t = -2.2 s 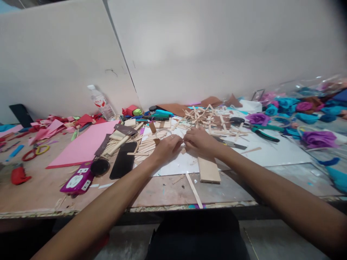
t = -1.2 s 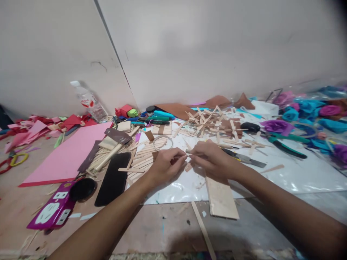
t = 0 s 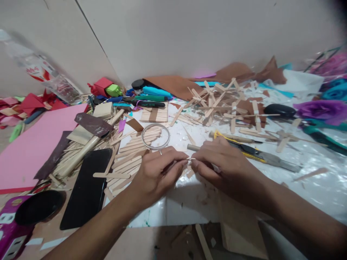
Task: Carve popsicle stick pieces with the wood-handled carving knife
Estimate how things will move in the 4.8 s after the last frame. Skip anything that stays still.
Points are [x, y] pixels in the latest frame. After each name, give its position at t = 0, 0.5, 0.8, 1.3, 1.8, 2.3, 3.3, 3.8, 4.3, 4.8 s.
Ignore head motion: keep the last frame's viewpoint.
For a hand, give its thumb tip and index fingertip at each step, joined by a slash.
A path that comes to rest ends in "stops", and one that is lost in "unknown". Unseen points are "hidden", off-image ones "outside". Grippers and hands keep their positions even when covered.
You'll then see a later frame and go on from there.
short notched popsicle stick piece: [187, 160] [190, 159] [195, 159] [200, 159] [200, 157] [202, 158] [171, 143] [179, 143] [186, 149] [189, 152]
narrow popsicle stick piece: hidden hidden hidden hidden hidden hidden [180, 173] [187, 173] [204, 124] [201, 133]
left hand: [184, 164]/[190, 163] [188, 166]/[190, 162] [189, 167]/[194, 160] [191, 169]/[196, 160] [191, 168]/[195, 160] [192, 170]/[198, 163] [169, 150]/[178, 136] [185, 152]/[178, 156] [193, 160]/[184, 162] [198, 162]/[187, 162]
right hand: [193, 160]/[197, 171] [194, 160]/[193, 168] [202, 157]/[198, 168] [197, 160]/[194, 167] [197, 160]/[193, 164] [199, 162]/[194, 165] [193, 168]/[193, 169] [197, 171]/[199, 177] [224, 129]/[220, 132] [218, 135]/[210, 135]

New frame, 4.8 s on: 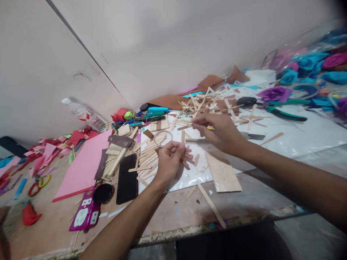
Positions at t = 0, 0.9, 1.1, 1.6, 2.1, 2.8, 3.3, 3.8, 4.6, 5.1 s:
short notched popsicle stick piece: [183, 140] [177, 137] [176, 136] [179, 139] [178, 138] [180, 138] [179, 138] [177, 137] [177, 141] [177, 141]
narrow popsicle stick piece: [186, 127] [185, 138] [185, 139] [185, 142] [185, 141] [186, 142] [187, 141] stops
left hand: [188, 143]/[184, 148] [185, 142]/[177, 138] [185, 143]/[179, 139] [187, 148]/[184, 140] [182, 141]/[180, 140] [185, 143]/[183, 145] [185, 143]/[183, 143] [183, 144]/[180, 140] [180, 141]/[178, 142] [179, 143]/[180, 136]
right hand: [195, 126]/[192, 127] [194, 136]/[191, 139] [193, 139]/[190, 142] [188, 142]/[186, 146] [189, 141]/[185, 145] [190, 143]/[189, 149] [191, 140]/[188, 147] [190, 141]/[184, 146] [190, 144]/[186, 149] [192, 139]/[186, 144]

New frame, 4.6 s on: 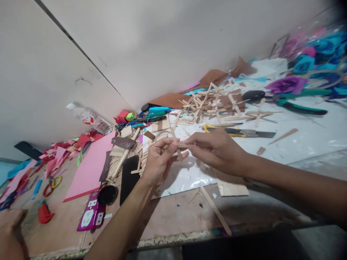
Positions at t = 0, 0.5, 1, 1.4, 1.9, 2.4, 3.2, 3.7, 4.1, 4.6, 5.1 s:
short notched popsicle stick piece: [176, 143] [176, 143] [177, 141] [177, 141] [177, 139] [177, 138] [178, 140] [179, 152] [178, 157] [182, 145] [185, 153]
left hand: [179, 143]/[177, 144] [178, 145]/[180, 138] [180, 147]/[178, 138] [181, 148]/[178, 141] [183, 148]/[182, 142] [182, 148]/[180, 139] [181, 146]/[176, 138] [180, 151]/[176, 148] [179, 156]/[174, 152] [185, 156]/[181, 158] [188, 156]/[185, 151]
right hand: [189, 146]/[185, 151] [192, 140]/[186, 146] [191, 143]/[185, 148] [191, 145]/[186, 150] [191, 143]/[186, 149] [190, 144]/[184, 149] [191, 142]/[184, 147] [190, 146]/[185, 151] [188, 148]/[185, 154] [186, 153]/[188, 157] [187, 151]/[192, 153]

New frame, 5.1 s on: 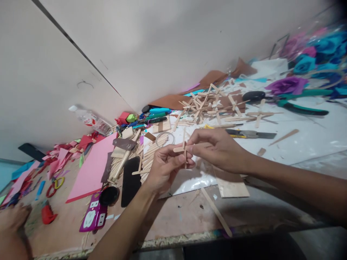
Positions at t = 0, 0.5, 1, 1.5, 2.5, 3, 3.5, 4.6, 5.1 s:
wood-handled carving knife: hidden hidden hidden hidden [203, 141] [203, 141] [200, 135] [210, 129] [211, 128]
short notched popsicle stick piece: [185, 155] [184, 136] [184, 143] [182, 146] [197, 165] hidden hidden [224, 169] [222, 160]
narrow popsicle stick piece: [182, 149] [185, 144] [191, 136] [191, 144] [205, 150] stops
left hand: [188, 157]/[185, 152] [183, 144]/[176, 139] [184, 145]/[183, 143] [187, 147]/[186, 144] [197, 157]/[196, 158] [226, 185]/[224, 174] [236, 191]/[232, 177] [218, 171]/[221, 172] [211, 168]/[220, 164]
right hand: [187, 152]/[192, 155] [188, 141]/[190, 147] [190, 138]/[188, 135] [188, 146]/[192, 152] [213, 156]/[221, 160] [224, 141]/[227, 144] [202, 135]/[206, 136] [204, 127]/[212, 126] [206, 125]/[212, 125]

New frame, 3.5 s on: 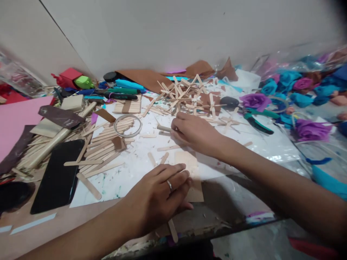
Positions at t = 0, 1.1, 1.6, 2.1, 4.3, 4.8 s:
wood-handled carving knife: [171, 131] [185, 126] [186, 126] [208, 130] [208, 141] [212, 154]
short notched popsicle stick piece: hidden [186, 173] [186, 163] [188, 163] [185, 162] [183, 164]
left hand: [192, 199]/[192, 183] [180, 174]/[183, 175] [174, 170]/[183, 167] [178, 170]/[180, 172] [188, 166]/[179, 174] [185, 168]/[179, 174]
right hand: [173, 130]/[176, 132] [178, 123]/[186, 123] [180, 120]/[187, 122] [199, 107]/[204, 118] [222, 100]/[229, 149] [193, 141]/[226, 160]

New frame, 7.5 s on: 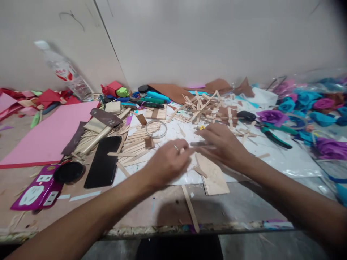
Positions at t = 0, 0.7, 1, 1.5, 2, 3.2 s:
flat wooden block: [211, 175] [211, 175] [211, 175] [206, 171] [199, 172] [207, 166]
short notched popsicle stick piece: [201, 172] [198, 166] [197, 164] [195, 160] hidden [195, 150]
narrow popsicle stick piece: [196, 148] [196, 148] [186, 154] [184, 154] [178, 140] [185, 152]
left hand: [188, 157]/[191, 156] [176, 162]/[180, 165] [175, 161]/[178, 165] [183, 157]/[182, 158] [178, 145]/[180, 135] [190, 152]/[191, 149]
right hand: [197, 146]/[196, 137] [197, 165]/[202, 168] [195, 158]/[193, 160] [198, 149]/[197, 152] [191, 160]/[187, 158] [197, 149]/[199, 146]

